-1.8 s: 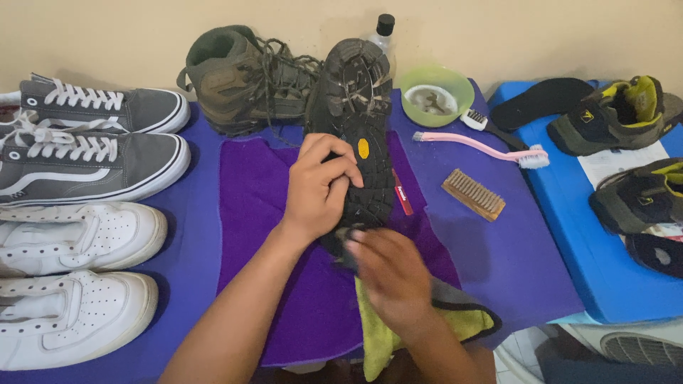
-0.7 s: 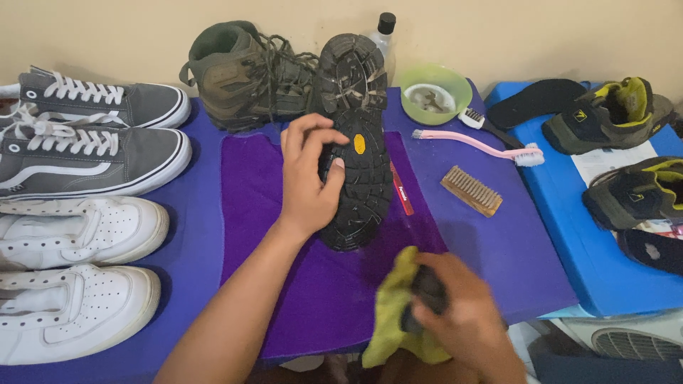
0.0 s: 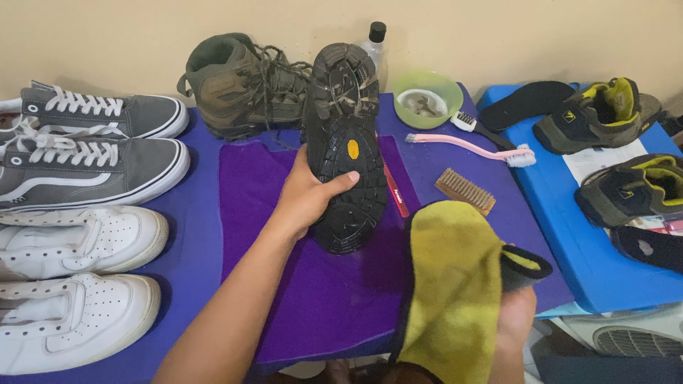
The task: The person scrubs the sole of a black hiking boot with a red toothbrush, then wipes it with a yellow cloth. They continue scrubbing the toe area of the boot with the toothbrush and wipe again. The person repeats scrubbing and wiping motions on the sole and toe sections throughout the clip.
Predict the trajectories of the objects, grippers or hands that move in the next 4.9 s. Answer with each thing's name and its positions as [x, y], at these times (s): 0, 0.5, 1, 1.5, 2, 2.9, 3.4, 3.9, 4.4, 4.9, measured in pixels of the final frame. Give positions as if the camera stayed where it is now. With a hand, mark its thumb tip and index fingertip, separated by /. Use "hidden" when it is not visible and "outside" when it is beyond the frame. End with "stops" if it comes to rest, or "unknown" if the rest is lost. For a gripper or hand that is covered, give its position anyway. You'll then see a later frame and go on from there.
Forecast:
dark olive unlaced hiking boot: [344, 144] [323, 130] [306, 118] [306, 126] [307, 131] [305, 129] [301, 130] [280, 108] [264, 93] [279, 101]
yellow and gray cloth: [459, 288] [476, 269] hidden [409, 237] [405, 257] [586, 270] [490, 287] [557, 301] stops
left hand: [365, 174]/[320, 142] [302, 157]/[333, 150] [289, 153]/[321, 141] [285, 152]/[316, 137] [275, 147]/[317, 129] [282, 147]/[315, 131] [276, 146]/[315, 128] [256, 151]/[290, 132] [229, 146]/[277, 113] [257, 161]/[293, 126]
right hand: [528, 252]/[497, 220] [533, 292]/[528, 243] [332, 235]/[342, 176] [362, 277]/[351, 252] [399, 278]/[403, 258] [645, 304]/[671, 283] [426, 271]/[427, 249] [431, 332]/[436, 285] [304, 221]/[293, 180] [350, 137]/[342, 131]

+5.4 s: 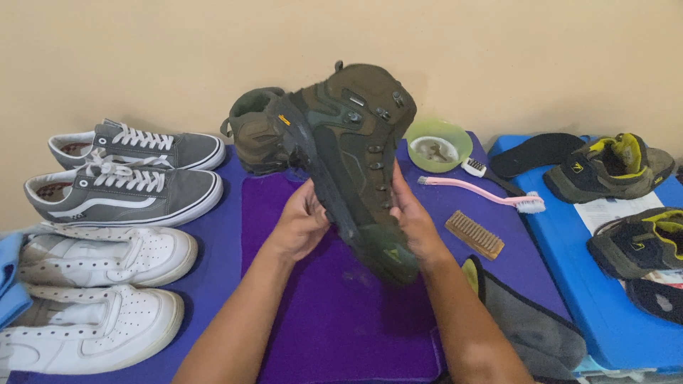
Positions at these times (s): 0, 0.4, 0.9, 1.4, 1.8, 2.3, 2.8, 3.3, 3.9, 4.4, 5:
dark olive unlaced hiking boot: [352, 160] [375, 156] [376, 165] [377, 186] [362, 176] [342, 163] [341, 164] [350, 175] [351, 177] [348, 172] [353, 166]
red toothbrush: hidden hidden hidden hidden hidden [421, 192] [479, 149] [456, 160] [453, 157] [450, 160] [449, 163]
left hand: [337, 209]/[342, 173] [345, 206]/[351, 175] [333, 194]/[354, 182] [322, 196]/[364, 194] [308, 185]/[355, 178] [290, 174]/[339, 166] [297, 174]/[344, 169] [308, 176]/[348, 174] [312, 175]/[356, 174] [312, 176]/[353, 176] [312, 178]/[340, 180]
right hand: [384, 207]/[386, 152] [404, 203]/[426, 146] [421, 195]/[426, 150] [429, 202]/[422, 206] [422, 218]/[417, 218] [448, 208]/[441, 200] [488, 172]/[492, 162] [465, 174]/[466, 160] [458, 171]/[458, 160] stops

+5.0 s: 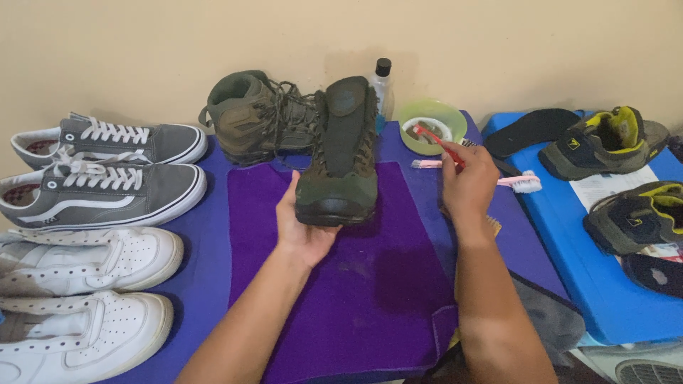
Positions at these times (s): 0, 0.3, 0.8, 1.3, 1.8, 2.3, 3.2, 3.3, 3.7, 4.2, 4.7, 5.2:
dark olive unlaced hiking boot: [341, 155] [344, 149] [346, 138] [356, 165] [354, 166] [352, 168] [349, 165] [349, 165] [349, 163] [348, 163] [352, 165] [361, 170]
red toothbrush: [442, 147] [444, 146] [442, 145] [446, 146] [471, 124] [486, 128] [441, 200] [447, 198] [453, 195] [449, 197] [439, 207] [468, 201]
left hand: [298, 169]/[329, 170] [284, 164]/[314, 157] [357, 199]/[302, 151] [366, 222]/[363, 199] [365, 221]/[360, 201] [370, 224]/[364, 205] [366, 219]/[359, 200] [367, 219]/[359, 201] [366, 218]/[357, 200] [368, 220]/[356, 200] [370, 221]/[364, 201] [370, 231]/[373, 205]
right hand: [448, 154]/[446, 142] [447, 154]/[446, 142] [448, 155]/[446, 144] [450, 154]/[452, 142] [491, 141]/[492, 137] [529, 140]/[517, 130] [472, 172]/[459, 179] [477, 169]/[466, 175] [486, 168]/[474, 175] [482, 173]/[470, 179] [475, 179]/[462, 186] [503, 166]/[484, 178]

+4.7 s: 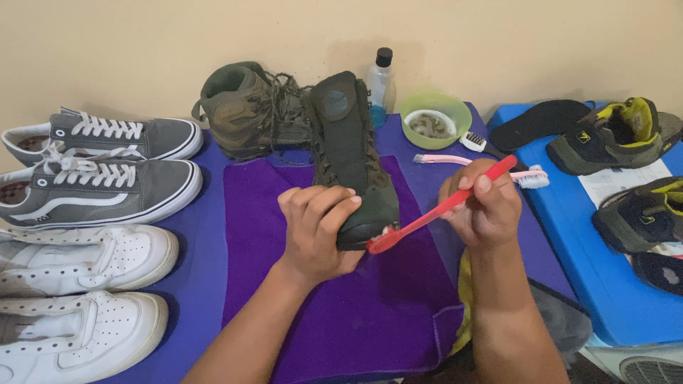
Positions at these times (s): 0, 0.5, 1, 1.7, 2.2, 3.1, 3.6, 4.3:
dark olive unlaced hiking boot: [350, 163] [359, 169] [359, 162] [363, 161] [359, 159] [364, 193] [351, 172] [356, 168]
red toothbrush: [442, 207] [473, 203] [450, 182] [476, 200] [474, 196] [461, 223] [450, 193] [454, 187]
left hand: [369, 222]/[363, 202] [369, 235]/[372, 207] [373, 225]/[367, 197] [375, 228]/[374, 199] [365, 223]/[364, 194] [369, 281]/[376, 238] [365, 233]/[366, 204] [366, 228]/[369, 203]
right hand: [480, 177]/[467, 184] [512, 165]/[491, 178] [472, 142]/[451, 158] [492, 183]/[471, 194] [504, 166]/[480, 181] [462, 213]/[480, 186] [461, 162]/[464, 160] [460, 163]/[463, 161]

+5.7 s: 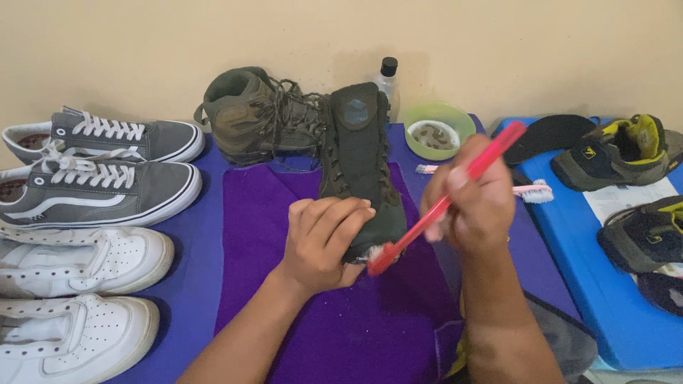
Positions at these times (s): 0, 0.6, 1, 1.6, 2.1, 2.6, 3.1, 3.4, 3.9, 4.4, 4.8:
red toothbrush: [444, 203] [437, 203] [447, 200] [456, 196] [461, 198] [460, 197] [451, 201] [452, 197] [463, 192] [459, 197] [475, 189]
left hand: [372, 237]/[374, 210] [376, 240]/[380, 214] [380, 241]/[378, 213] [377, 240]/[375, 211] [371, 239]/[377, 220] [367, 234]/[354, 230] [369, 236]/[357, 232] [366, 231]/[355, 230] [366, 232]/[353, 228] [368, 232]/[356, 225] [364, 230]/[356, 212]
right hand: [456, 170]/[459, 171] [445, 176]/[450, 176] [455, 174]/[461, 175] [464, 169]/[471, 170] [471, 168]/[477, 166] [473, 165]/[477, 165] [457, 171]/[462, 170] [464, 162]/[466, 164] [471, 159]/[473, 161] [471, 165]/[474, 165] [490, 158]/[494, 161]

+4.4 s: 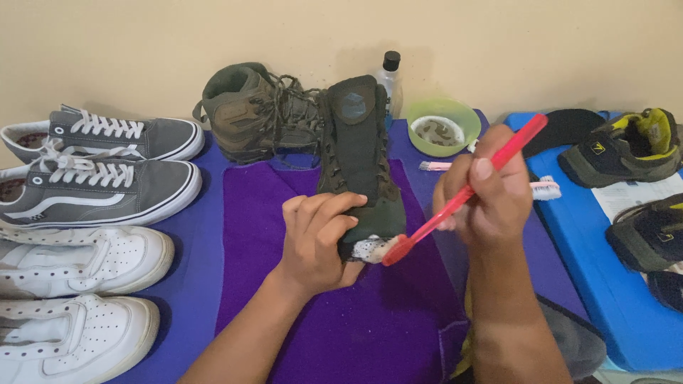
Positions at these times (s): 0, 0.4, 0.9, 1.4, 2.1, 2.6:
dark olive unlaced hiking boot: [357, 169] [351, 163] [348, 169] [347, 169] [359, 169] [350, 193]
red toothbrush: [463, 194] [480, 186] [482, 174] [491, 156] [480, 161] [466, 163]
left hand: [368, 230]/[355, 224] [364, 229]/[356, 210] [371, 242]/[346, 210] [375, 231]/[371, 202] [381, 236]/[348, 202] [362, 277]/[327, 255]
right hand: [476, 161]/[479, 161] [495, 153]/[500, 156] [501, 134]/[502, 141] [525, 119]/[513, 126] [512, 122]/[500, 126] [479, 136]/[479, 132]

